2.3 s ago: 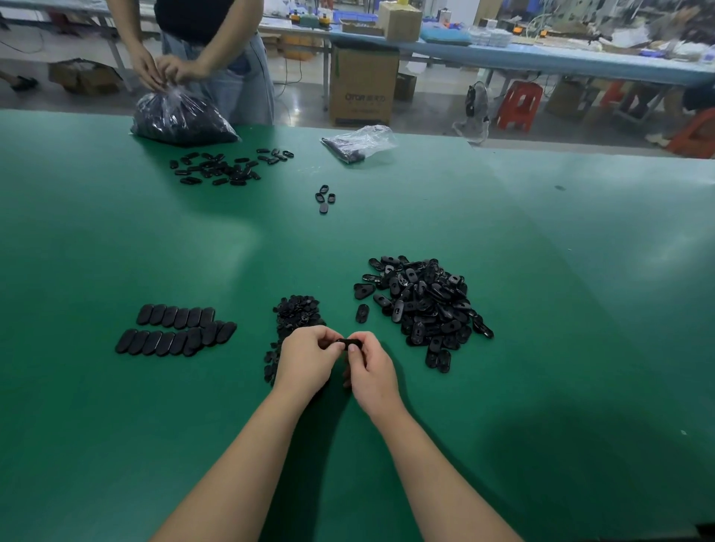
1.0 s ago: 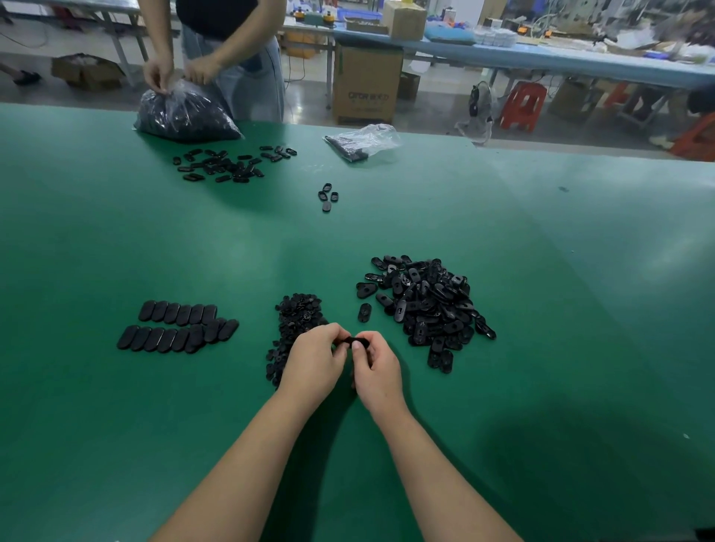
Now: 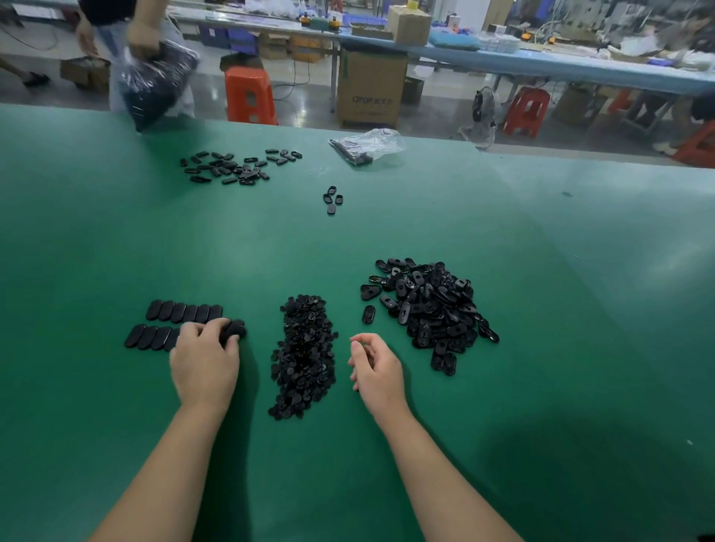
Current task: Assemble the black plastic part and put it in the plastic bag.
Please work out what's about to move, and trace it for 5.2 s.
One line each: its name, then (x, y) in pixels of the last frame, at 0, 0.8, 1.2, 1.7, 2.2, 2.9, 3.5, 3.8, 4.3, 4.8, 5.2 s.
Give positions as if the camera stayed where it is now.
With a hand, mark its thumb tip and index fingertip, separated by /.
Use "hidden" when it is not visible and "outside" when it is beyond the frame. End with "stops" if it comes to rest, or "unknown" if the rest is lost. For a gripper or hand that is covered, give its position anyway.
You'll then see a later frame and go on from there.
black oval plastic shell: (369, 315) (369, 315) (367, 310) (356, 333) (351, 332) (355, 342) (352, 345) (352, 345) (348, 341) (353, 341) (356, 341)
small black plastic insert: hidden hidden hidden hidden hidden hidden (265, 335) (264, 329) (264, 325) (345, 337) (349, 338)
left hand: (232, 336)/(226, 325) (273, 332)/(273, 337) (268, 332)/(268, 338) (268, 332)/(264, 343) (268, 332)/(268, 339) (269, 334)/(271, 336) (264, 339)/(269, 335) (265, 335)/(267, 318) (264, 327)/(267, 327) (341, 342)/(347, 341) (344, 343)/(350, 343)
right hand: (354, 344)/(347, 347) (354, 348)/(347, 345) (359, 328)/(365, 311) (350, 337)/(362, 335) (357, 338)/(354, 330) (357, 350)/(355, 340) (354, 350)/(352, 347) (353, 350)/(351, 346) (354, 344)/(349, 343) (358, 348)/(350, 339) (358, 348)/(351, 339)

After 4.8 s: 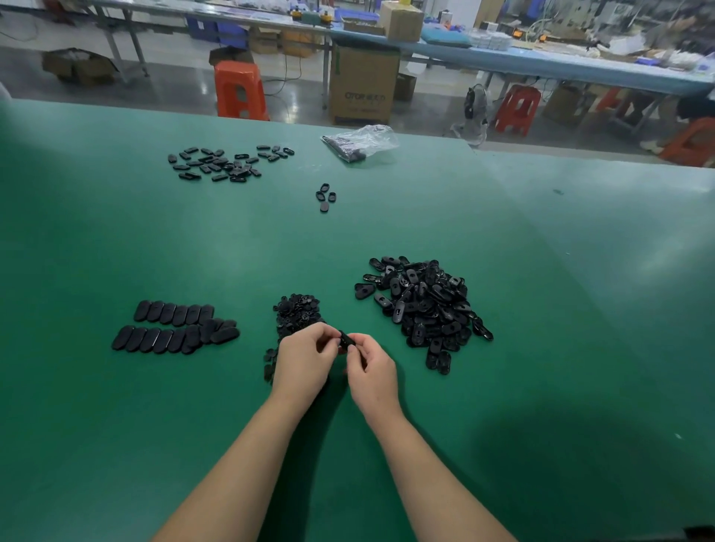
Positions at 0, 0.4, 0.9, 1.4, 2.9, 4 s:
black oval plastic shell: (347, 341) (351, 341) (347, 341) (352, 343) (344, 334) (221, 330)
left hand: (336, 342)/(342, 341) (338, 343)/(344, 343) (343, 347)/(342, 340) (339, 344)/(344, 345) (332, 335)/(337, 323) (216, 331)/(210, 322)

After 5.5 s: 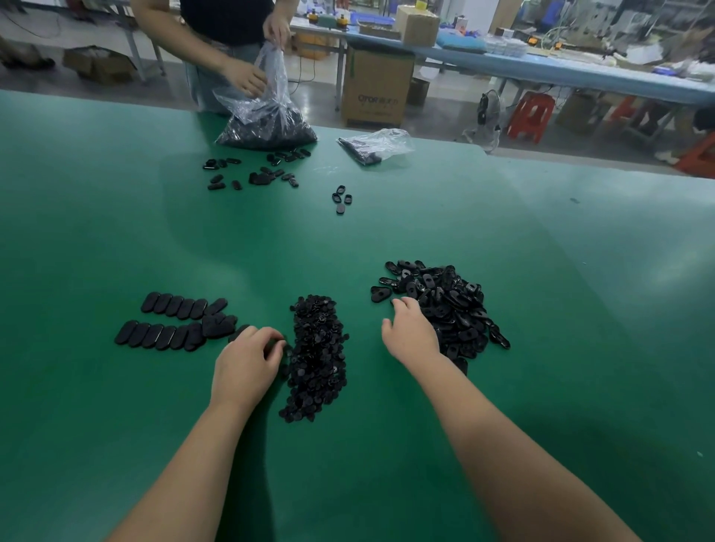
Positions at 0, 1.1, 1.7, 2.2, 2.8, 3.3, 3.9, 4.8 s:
black oval plastic shell: (399, 302) (379, 336) (377, 330) (376, 339) (376, 341) (371, 340) (370, 341) (377, 341)
small black plastic insert: hidden hidden hidden (276, 338) (271, 333) (272, 333) (287, 330) (365, 341)
left hand: (280, 342)/(282, 342) (279, 343)/(277, 346) (277, 342)/(278, 346) (272, 340)/(273, 342) (264, 335)/(271, 327) (267, 334)/(276, 330) (288, 332)/(289, 331) (361, 343)/(367, 343)
right hand: (390, 316)/(397, 300) (379, 337)/(380, 326) (373, 332)/(377, 322) (370, 343)/(372, 345) (376, 350)/(370, 333) (374, 347)/(368, 342) (366, 348)/(369, 335) (379, 344)/(366, 338)

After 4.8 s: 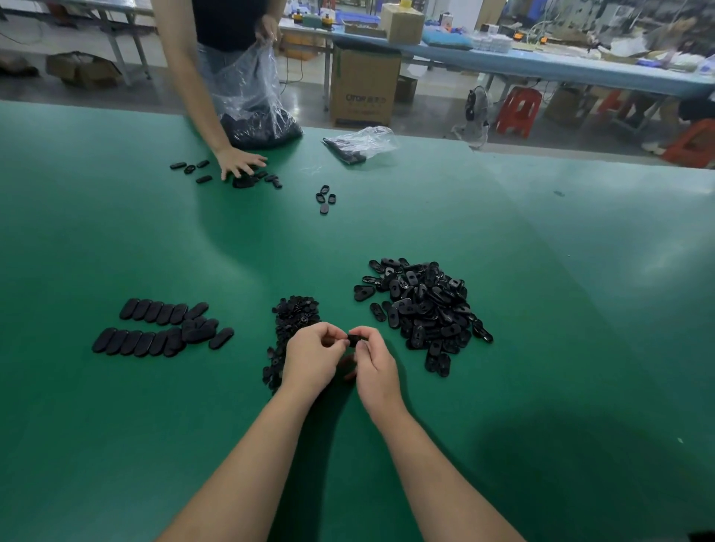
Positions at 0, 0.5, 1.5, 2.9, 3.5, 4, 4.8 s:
black oval plastic shell: (355, 340) (356, 339) (352, 341) (359, 341) (353, 341) (354, 340) (283, 323)
left hand: (342, 343)/(347, 342) (348, 337)/(346, 325) (342, 342)/(347, 341) (341, 338)/(348, 337) (342, 340)/(344, 340) (344, 339)/(344, 340) (277, 331)/(267, 320)

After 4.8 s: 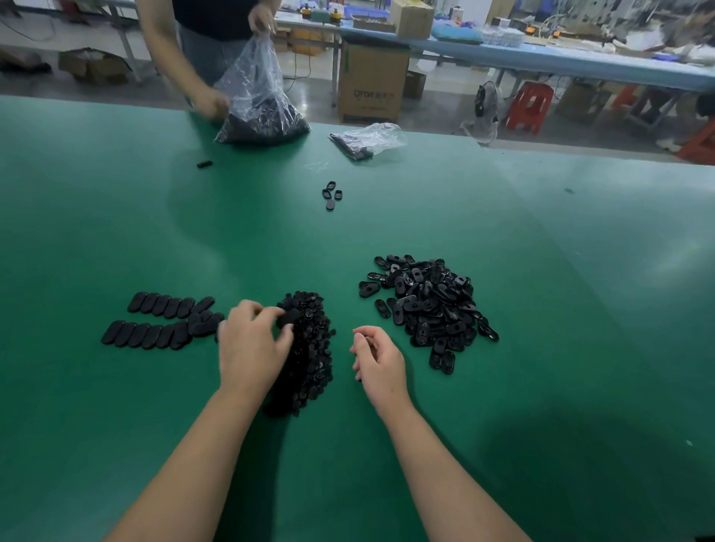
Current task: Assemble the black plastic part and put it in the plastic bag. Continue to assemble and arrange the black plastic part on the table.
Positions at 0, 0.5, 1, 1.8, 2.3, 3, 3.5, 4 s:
black oval plastic shell: (287, 318) (224, 324) stops
black oval plastic shell: hidden hidden (365, 327) (362, 342) (358, 344) (357, 336) (365, 338) (354, 345)
small black plastic insert: hidden hidden hidden hidden (274, 343) (265, 334) stops
left hand: (281, 326)/(272, 315) (230, 329)/(225, 321) (272, 342)/(274, 335) (272, 345)/(269, 346) (269, 341)/(264, 347) (261, 341)/(267, 331) stops
right hand: (358, 337)/(351, 336) (356, 339)/(349, 339) (361, 346)/(350, 341) (363, 345)/(371, 330) (355, 343)/(358, 345) (358, 338)/(352, 340) (364, 341)/(363, 324) (361, 337)/(357, 345)

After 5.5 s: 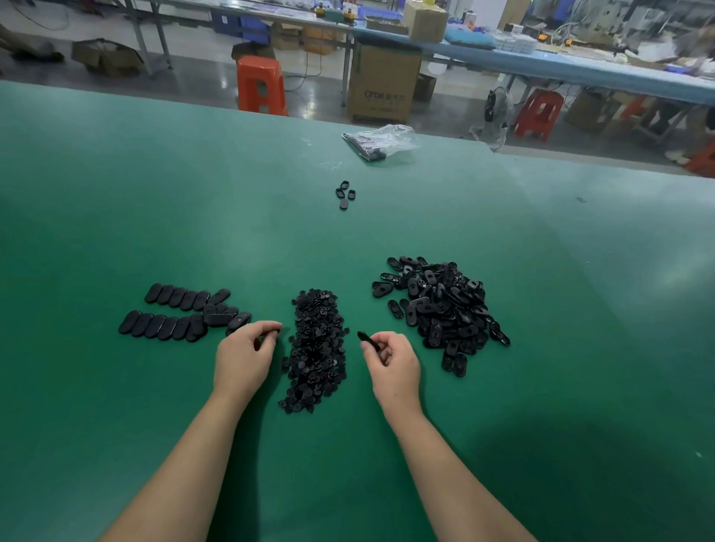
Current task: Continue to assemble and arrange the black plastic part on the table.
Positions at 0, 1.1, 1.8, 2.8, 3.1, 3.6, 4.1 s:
small black plastic insert: (278, 331) (334, 331) (361, 336) hidden hidden hidden hidden
left hand: (272, 333)/(282, 327) (333, 335)/(339, 335) (355, 337)/(360, 338) (359, 336)/(365, 338) (360, 338)/(363, 339) (367, 335)/(370, 336) (364, 337)/(370, 324)
right hand: (365, 343)/(369, 342) (377, 338)/(372, 339) (371, 341)/(365, 335) (372, 341)/(368, 336) (372, 341)/(367, 335) (377, 338)/(374, 338) (378, 336)/(374, 337)

